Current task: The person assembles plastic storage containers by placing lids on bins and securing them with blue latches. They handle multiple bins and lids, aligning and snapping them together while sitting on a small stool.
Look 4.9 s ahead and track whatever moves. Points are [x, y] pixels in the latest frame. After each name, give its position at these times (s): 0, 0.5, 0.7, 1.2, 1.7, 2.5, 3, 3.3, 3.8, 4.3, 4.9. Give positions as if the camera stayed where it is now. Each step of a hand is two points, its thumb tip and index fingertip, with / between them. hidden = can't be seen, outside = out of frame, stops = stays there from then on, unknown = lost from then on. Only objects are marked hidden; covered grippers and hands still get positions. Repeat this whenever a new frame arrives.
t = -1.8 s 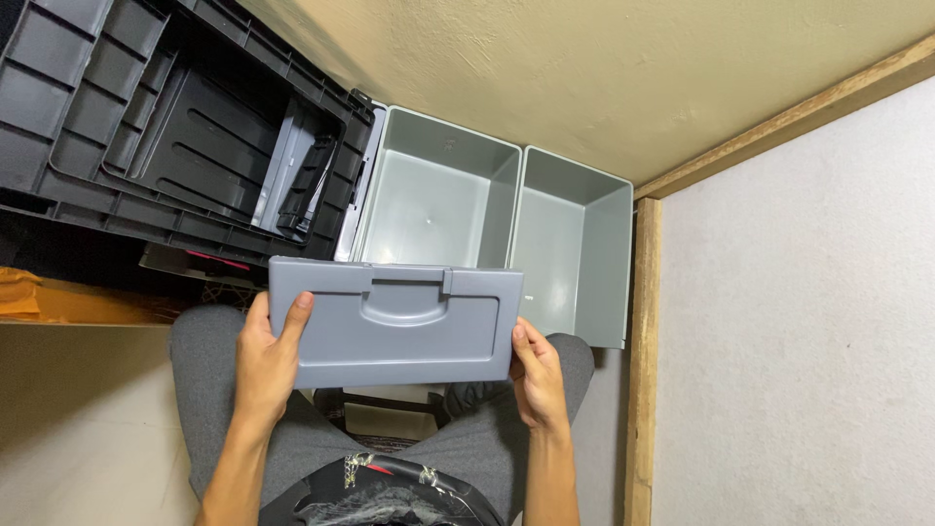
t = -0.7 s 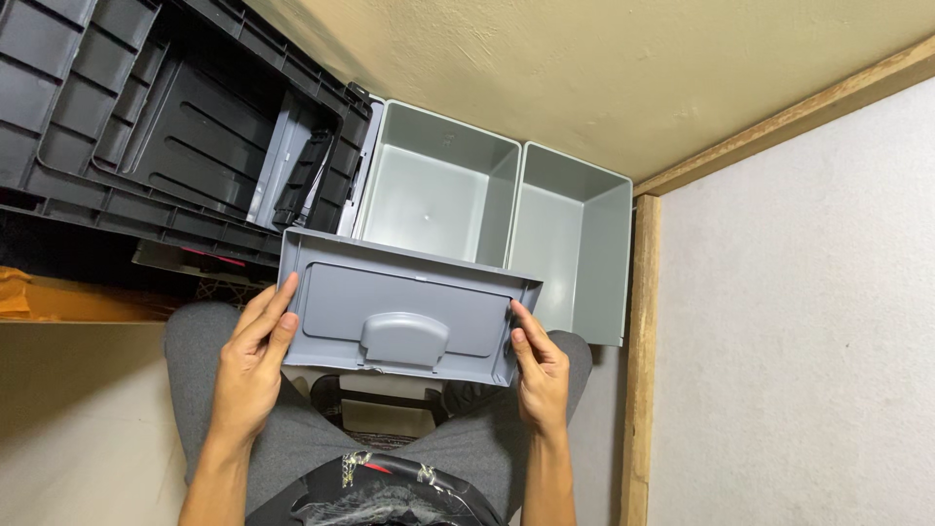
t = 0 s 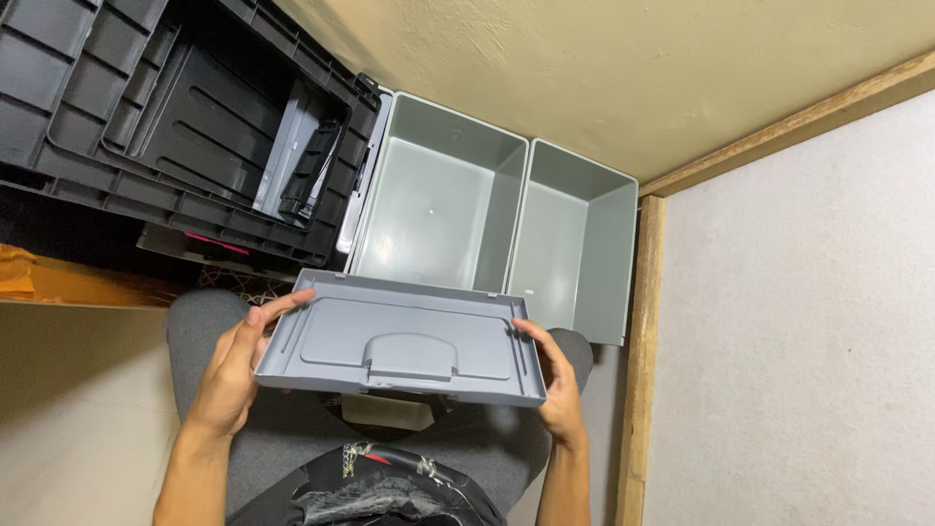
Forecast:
gray plastic lid panel: [405, 338] [410, 334] [408, 337] [422, 323] [407, 310] [401, 304] [399, 306] [398, 305] [400, 304] [407, 302] [408, 299]
left hand: [255, 302]/[310, 290] [300, 329]/[310, 347] [301, 327]/[300, 361] [264, 316]/[273, 316] [274, 286]/[268, 289] [251, 288]/[233, 275] [252, 281]/[229, 281] [247, 278]/[247, 272] [262, 287]/[229, 273] [254, 267]/[247, 259] [255, 272]/[250, 261]
right hand: [502, 390]/[514, 329] [504, 345]/[502, 329] [502, 344]/[502, 324] [508, 324]/[503, 332] [489, 311]/[485, 306] [479, 301]/[475, 297] [478, 302]/[473, 302] [478, 303]/[473, 305] [478, 302]/[474, 303] [485, 301]/[480, 300] [486, 299]/[481, 297]

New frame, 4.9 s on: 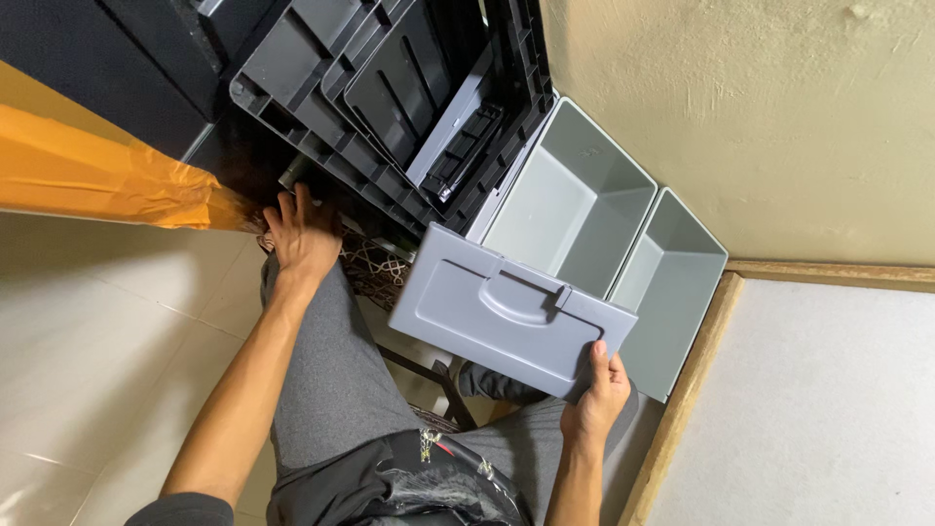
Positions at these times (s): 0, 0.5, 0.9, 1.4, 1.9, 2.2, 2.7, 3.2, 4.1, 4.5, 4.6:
gray plastic lid panel: [510, 313] [524, 307] [522, 310] [519, 314] [510, 318] [511, 320] [523, 338] [539, 367] [551, 363] stops
blue plastic latch: hidden hidden hidden hidden [338, 224] [331, 239] [450, 322] [546, 379] [598, 385] [626, 397] [639, 395]
left hand: [335, 216]/[331, 201] [333, 209]/[332, 213] [345, 216]/[339, 204] [342, 215]/[337, 211] [333, 230]/[330, 221] [331, 232]/[319, 228] [428, 347]/[436, 303] [526, 397]/[524, 357] [559, 404]/[582, 398] [584, 402]/[615, 402] [599, 407]/[629, 404]
right hand: [602, 347]/[589, 340] [615, 345]/[604, 340] [613, 348]/[602, 341] [609, 350]/[597, 343] [599, 353]/[587, 344] [602, 355]/[589, 349] [610, 377]/[598, 371] [621, 406]/[608, 389] [632, 399]/[618, 383] [639, 389]/[624, 371] [644, 389]/[628, 369]

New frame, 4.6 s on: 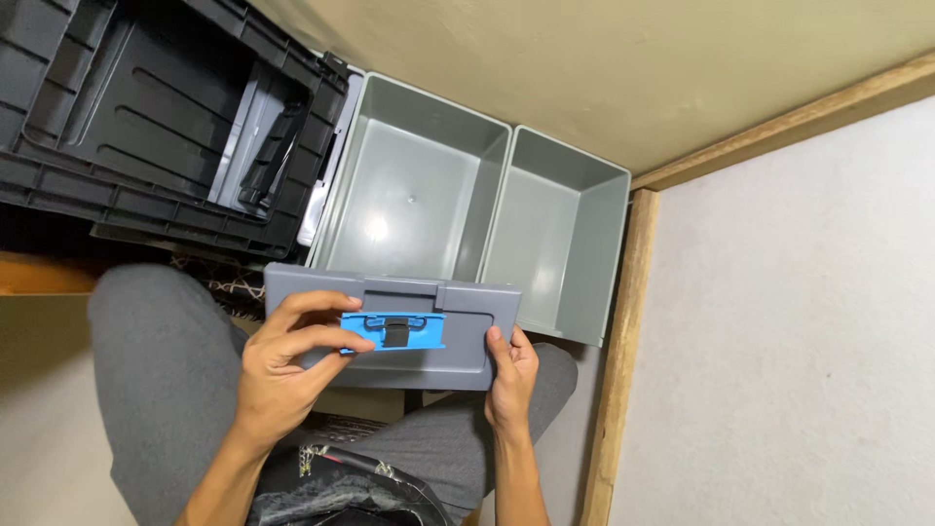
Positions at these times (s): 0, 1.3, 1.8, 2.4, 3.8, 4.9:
gray plastic lid panel: [392, 329] [353, 353] [361, 363] [353, 364] [364, 359] [363, 358]
blue plastic latch: [393, 332] [354, 320] [347, 331] [339, 357] [367, 356] [365, 343]
left hand: [353, 353]/[364, 341] [329, 337]/[313, 304] [315, 354]/[298, 313] [313, 382]/[308, 335] [332, 371]/[322, 337] [333, 370]/[311, 341]
right hand: [495, 331]/[487, 316] [471, 365]/[464, 347] [470, 368]/[463, 347] [457, 380]/[498, 342] [387, 377]/[407, 343] [388, 368]/[414, 335]

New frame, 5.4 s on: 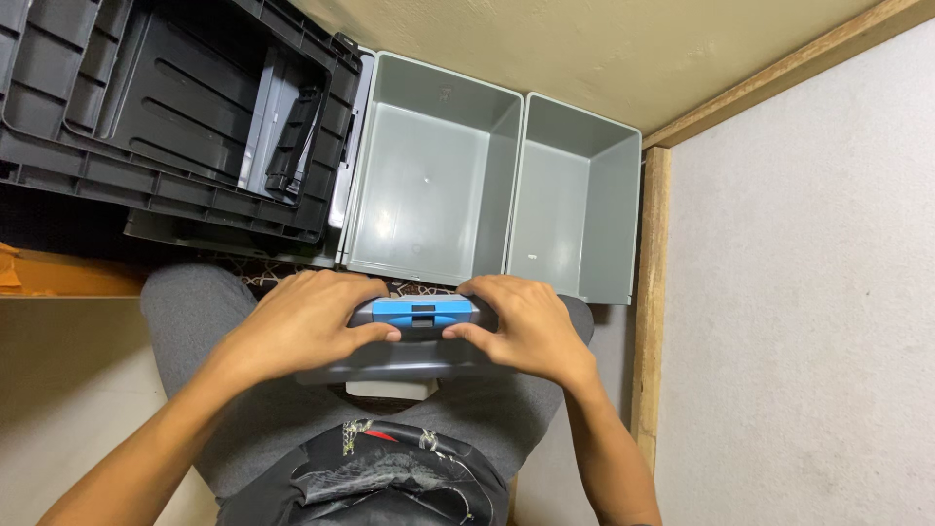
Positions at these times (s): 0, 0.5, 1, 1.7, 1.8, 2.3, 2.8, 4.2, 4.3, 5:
gray plastic lid panel: [418, 342] [410, 351] [435, 291] [493, 275] [501, 274] [532, 290] [538, 277] [548, 252] stops
blue plastic latch: [424, 311] [405, 301] [399, 268] [459, 256] [467, 253] [525, 252] [540, 241] [563, 229] stops
left hand: [397, 340]/[379, 311] [393, 330]/[371, 314] [381, 299]/[385, 292] [455, 276]/[457, 271] [466, 275]/[466, 268] [541, 290]/[518, 255] [539, 262]/[528, 236] [506, 276]/[503, 259] [501, 279]/[496, 265] [388, 296]/[384, 282]
right hand: [444, 337]/[464, 299] [436, 317]/[455, 265] [443, 303]/[469, 247] [508, 328]/[554, 292] [517, 329]/[557, 297] [569, 326]/[573, 313] [554, 309]/[569, 293] [514, 304]/[532, 278] [510, 304]/[528, 277] [439, 319]/[451, 287]

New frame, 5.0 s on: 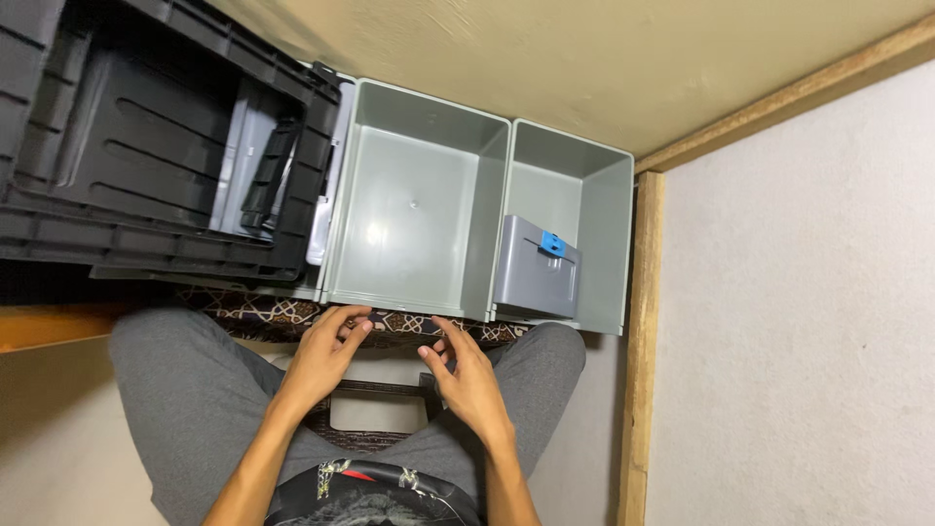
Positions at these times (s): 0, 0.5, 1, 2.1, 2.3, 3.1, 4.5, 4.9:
gray-green plastic bin: [418, 199] [418, 199] [418, 199] [418, 199] [418, 199] [422, 206] [418, 225] [423, 226]
left hand: [370, 325]/[367, 309] [282, 319]/[281, 302] [190, 278]/[180, 270] [305, 310]/[301, 314] [334, 310]/[313, 296] [337, 305]/[321, 326] [330, 318]/[325, 311] [328, 328]/[324, 320]
right hand: [421, 352]/[434, 317] [358, 364]/[373, 327] [293, 363]/[309, 324] [387, 323]/[401, 303] [467, 320]/[486, 309] [486, 323]/[500, 323] [486, 335]/[500, 352] [498, 341]/[506, 356]

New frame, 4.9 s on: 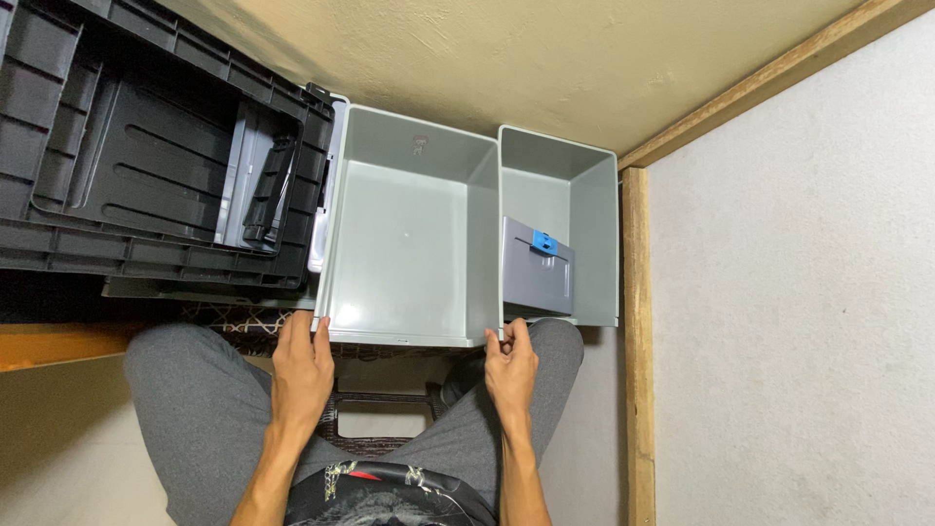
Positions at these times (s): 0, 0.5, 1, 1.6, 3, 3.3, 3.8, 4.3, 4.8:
gray-green plastic bin: [411, 226] [433, 187] [550, 207] [604, 238] [590, 246] stops
left hand: [324, 324]/[319, 318] [328, 320]/[320, 312] [438, 287]/[431, 281] [503, 275]/[495, 275] [408, 297]/[395, 277] [306, 304]/[293, 287] [191, 298]/[177, 290] [169, 284]/[160, 282] [164, 283]/[152, 278]
right hand: [489, 330]/[497, 343] [522, 328]/[532, 344] [606, 357]/[610, 374] [633, 377]/[638, 392] [509, 351]/[535, 321] [386, 339]/[398, 299] [247, 322]/[242, 281] [226, 286]/[213, 234] [212, 294]/[200, 246]

